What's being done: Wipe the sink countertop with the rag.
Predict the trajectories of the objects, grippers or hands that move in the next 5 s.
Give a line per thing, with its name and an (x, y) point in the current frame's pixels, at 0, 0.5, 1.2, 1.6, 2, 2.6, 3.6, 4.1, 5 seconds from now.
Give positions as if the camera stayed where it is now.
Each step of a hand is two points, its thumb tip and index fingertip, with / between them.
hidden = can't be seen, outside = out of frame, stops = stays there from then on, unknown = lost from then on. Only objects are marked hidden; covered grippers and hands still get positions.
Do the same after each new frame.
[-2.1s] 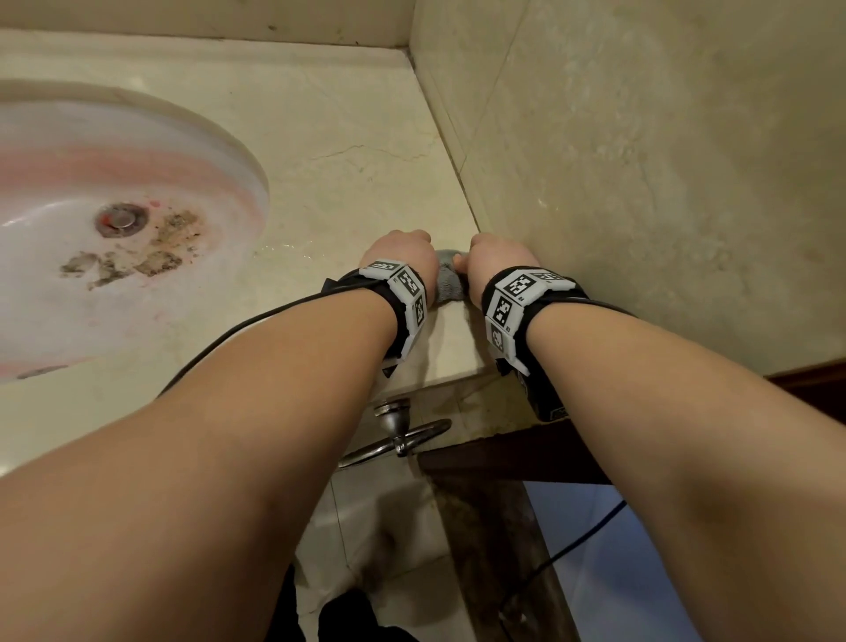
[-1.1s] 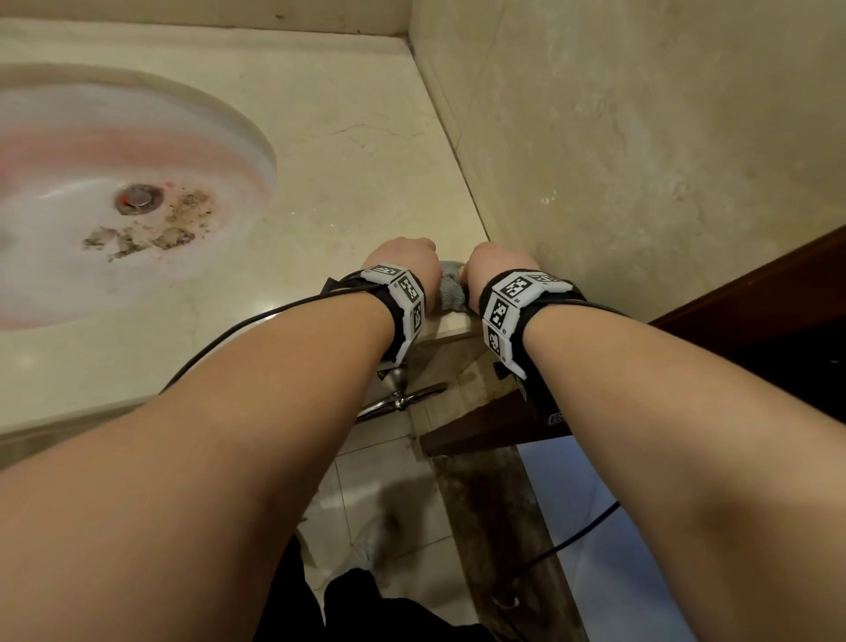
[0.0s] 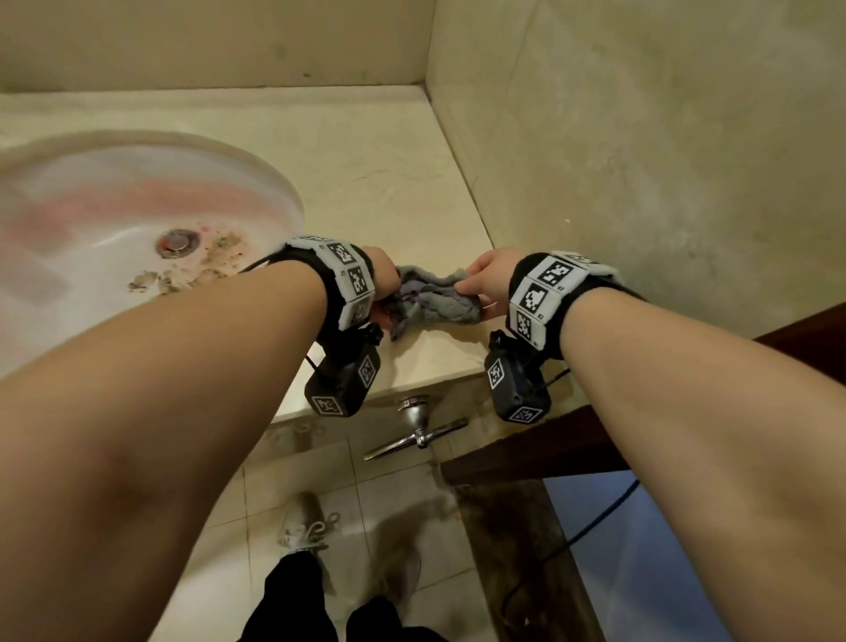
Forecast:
gray cloth rag: (430, 300) (460, 310) (465, 333) (457, 353) (448, 329) (412, 266) (402, 164) (414, 229) (408, 238)
left hand: (400, 291)/(395, 288) (437, 325)/(438, 281) (433, 340)/(438, 322) (445, 352)/(429, 340) (429, 319)/(424, 310) (408, 229)/(403, 242) (354, 261)/(337, 192) (371, 196)/(365, 196) (367, 176)/(364, 182)
right hand: (451, 293)/(460, 281) (475, 299)/(481, 288) (486, 344)/(475, 320) (482, 356)/(469, 339) (458, 327)/(461, 317) (420, 282)/(431, 246) (451, 157)/(441, 152) (422, 136)/(432, 163) (444, 202)/(448, 199)

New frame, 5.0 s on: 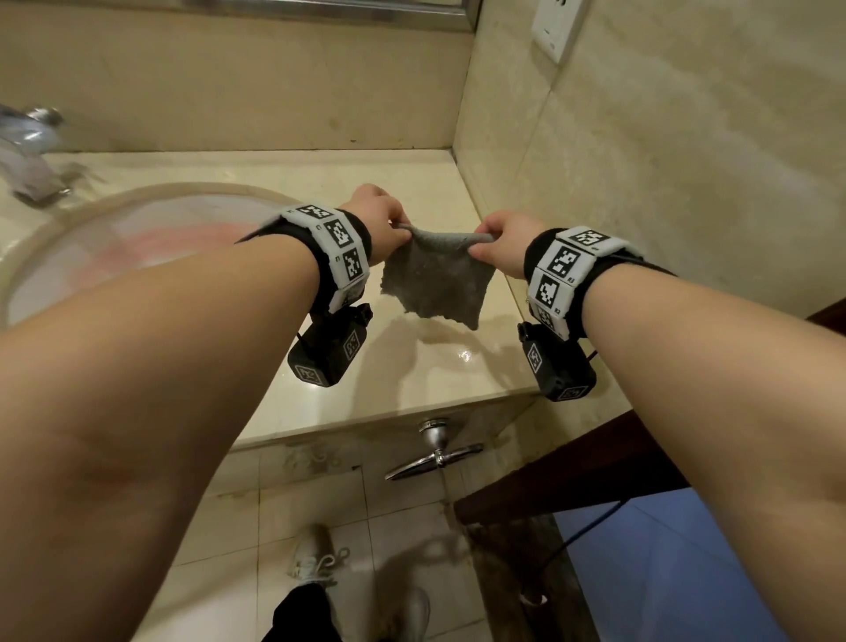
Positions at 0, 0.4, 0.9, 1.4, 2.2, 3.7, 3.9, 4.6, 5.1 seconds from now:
gray cloth rag: (438, 275) (448, 347) (436, 344) (492, 351) (497, 380) (489, 372) (462, 378) (496, 350) (484, 320)
left hand: (408, 225)/(403, 229) (416, 302)/(415, 296) (430, 367)/(425, 317) (489, 377)/(484, 328) (463, 402)/(473, 367) (477, 332)/(467, 316) (438, 351)/(442, 321) (477, 370)/(487, 326) (472, 339)/(475, 300)
right hand: (469, 247)/(472, 244) (484, 306)/(495, 301) (436, 365)/(443, 321) (481, 381)/(504, 337) (518, 395)/(520, 383) (521, 327)/(517, 311) (480, 382)/(484, 345) (485, 374)/(505, 334) (478, 338)/(494, 307)

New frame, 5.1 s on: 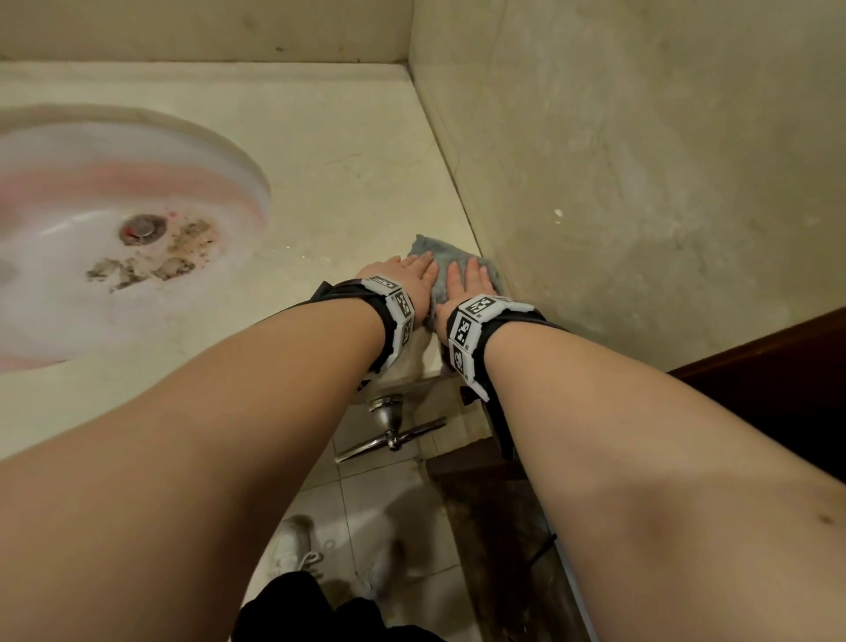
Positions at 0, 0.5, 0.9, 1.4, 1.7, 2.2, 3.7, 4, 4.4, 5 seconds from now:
gray cloth rag: (443, 278) (429, 246) (413, 220) (383, 232) (333, 256) (301, 256) (400, 179) (334, 170) (357, 165) (392, 137)
left hand: (428, 302)/(432, 253) (408, 281)/(420, 221) (395, 244)/(401, 195) (366, 252)/(369, 204) (324, 277)/(316, 232) (297, 285)/(276, 226) (388, 202)/(393, 154) (325, 194)/(324, 143) (348, 187)/(352, 139) (382, 162)/(384, 115)
right hand: (436, 300)/(456, 261) (422, 265)/(442, 226) (410, 240)/(422, 198) (381, 258)/(388, 210) (331, 282)/(332, 230) (300, 281)/(297, 229) (395, 198)/(411, 160) (329, 186)/(343, 146) (350, 184)/(367, 146) (384, 156)/(400, 121)

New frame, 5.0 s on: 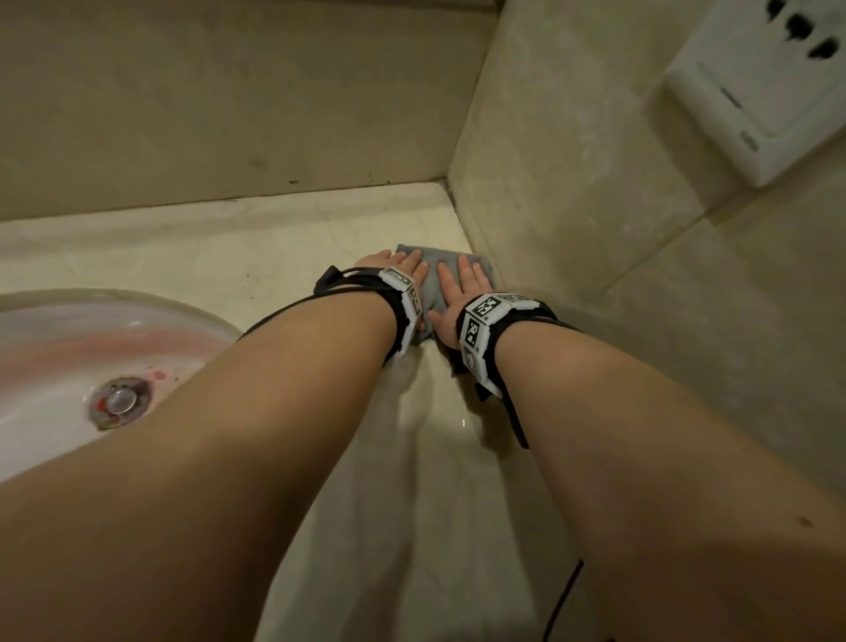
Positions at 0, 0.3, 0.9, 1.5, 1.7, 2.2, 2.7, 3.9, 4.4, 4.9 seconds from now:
gray cloth rag: (434, 285) (420, 247) (410, 205) (411, 202) (409, 206) (361, 212) (294, 217) (190, 255) (169, 196) (197, 226)
left hand: (425, 322)/(423, 254) (412, 284)/(408, 221) (399, 241)/(396, 190) (406, 228)/(402, 181) (406, 227)/(399, 185) (353, 241)/(345, 192) (276, 259)/(272, 198) (168, 304)/(171, 235) (142, 224)/(155, 207) (168, 253)/(178, 224)
right hand: (426, 311)/(442, 260) (414, 271)/(429, 226) (401, 225)/(416, 184) (406, 223)/(426, 182) (409, 224)/(423, 178) (356, 234)/(369, 183) (282, 247)/(300, 192) (191, 286)/(191, 230) (180, 190)/(180, 177) (205, 247)/(208, 208)

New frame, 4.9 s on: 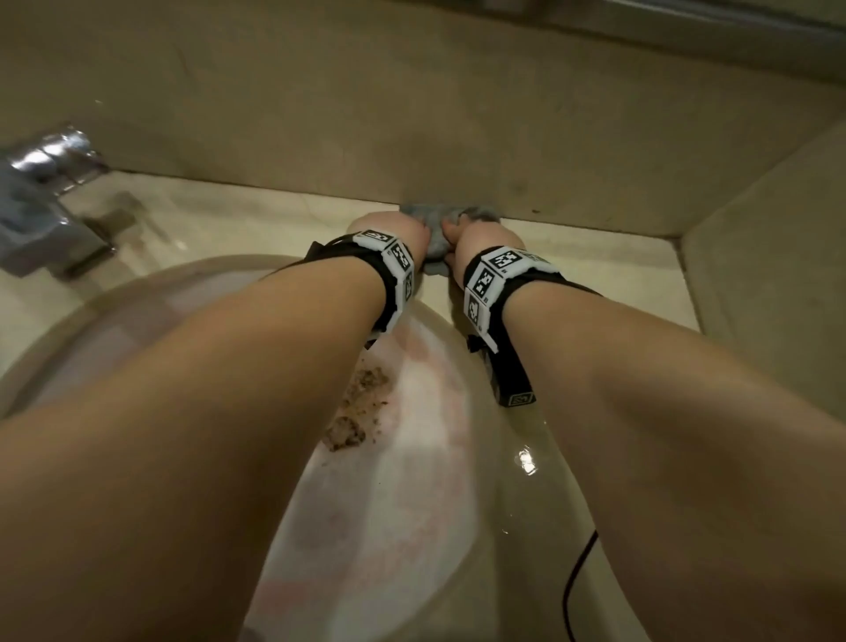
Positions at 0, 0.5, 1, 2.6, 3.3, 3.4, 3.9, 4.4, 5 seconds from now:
gray cloth rag: (438, 232) (325, 212) (273, 210) (369, 292) (423, 317) (424, 327) (453, 437) (640, 566) outside
left hand: (408, 250)/(416, 225) (297, 242)/(305, 229) (259, 240)/(271, 224) (317, 316)/(309, 311) (330, 301)/(322, 287) (336, 295)/(321, 282) (378, 383)/(371, 314) (521, 492)/(518, 432) (609, 617)/(525, 537)
right hand: (445, 255)/(448, 217) (356, 242)/(337, 195) (314, 224)/(304, 209) (386, 293)/(376, 283) (399, 298)/(418, 239) (410, 343)/(431, 256) (488, 381)/(467, 329) (612, 436)/(612, 447) (608, 562)/(585, 480)

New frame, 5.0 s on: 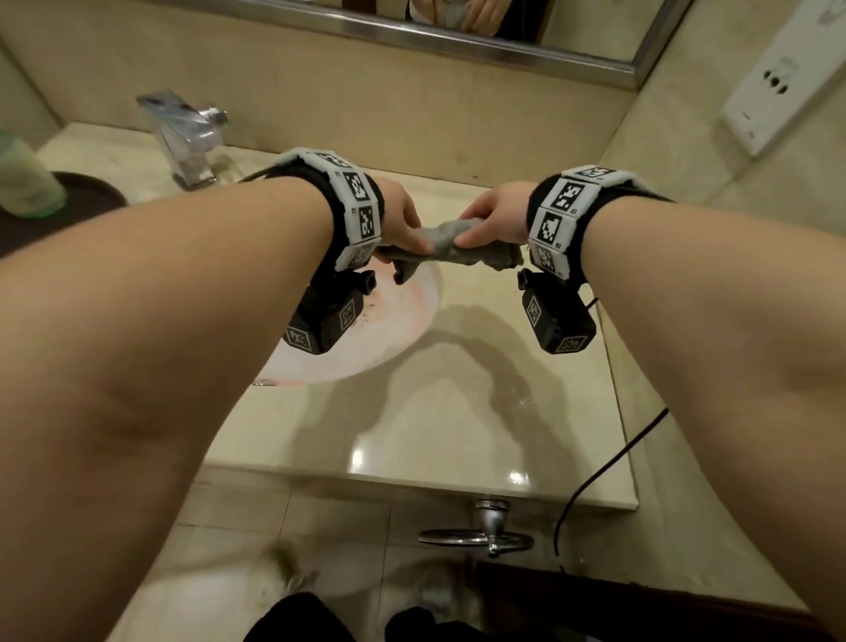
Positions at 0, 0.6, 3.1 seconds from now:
gray cloth rag: (447, 245) (132, 207) outside
left hand: (443, 246)/(421, 249) (146, 216)/(153, 191) outside
right hand: (451, 242)/(454, 235) (176, 215)/(218, 196) outside

